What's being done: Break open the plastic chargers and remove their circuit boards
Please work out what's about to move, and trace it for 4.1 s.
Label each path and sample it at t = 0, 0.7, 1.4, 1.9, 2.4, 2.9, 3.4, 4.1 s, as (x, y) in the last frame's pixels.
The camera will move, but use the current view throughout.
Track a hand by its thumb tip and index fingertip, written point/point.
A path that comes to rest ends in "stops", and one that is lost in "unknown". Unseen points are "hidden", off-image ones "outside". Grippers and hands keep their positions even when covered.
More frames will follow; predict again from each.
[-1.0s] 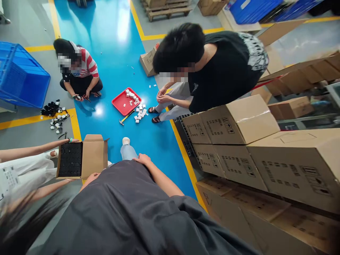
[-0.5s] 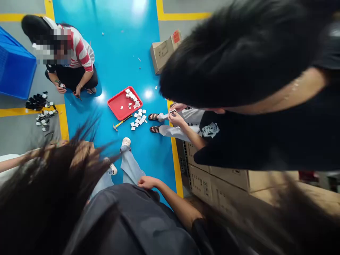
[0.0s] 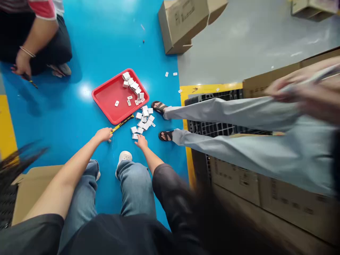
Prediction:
white plastic charger shells: (135, 137) (134, 134) (129, 125) (129, 127) (126, 126) (126, 109) stops
right hand: (135, 142)/(137, 136) (133, 135)/(136, 132) (124, 129)/(130, 121) (124, 130)/(130, 123) (122, 128)/(126, 122) (124, 112)/(127, 106) (129, 119)/(135, 114) (133, 130)/(135, 129)

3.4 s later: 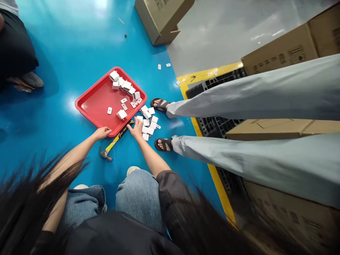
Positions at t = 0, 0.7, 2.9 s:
white plastic charger: hidden (139, 141) (122, 149)
left hand: (111, 131)/(110, 132) (127, 157)/(127, 150) (78, 148)/(72, 142)
right hand: (128, 126)/(135, 118) (137, 140)/(140, 138) (122, 152)/(122, 146)

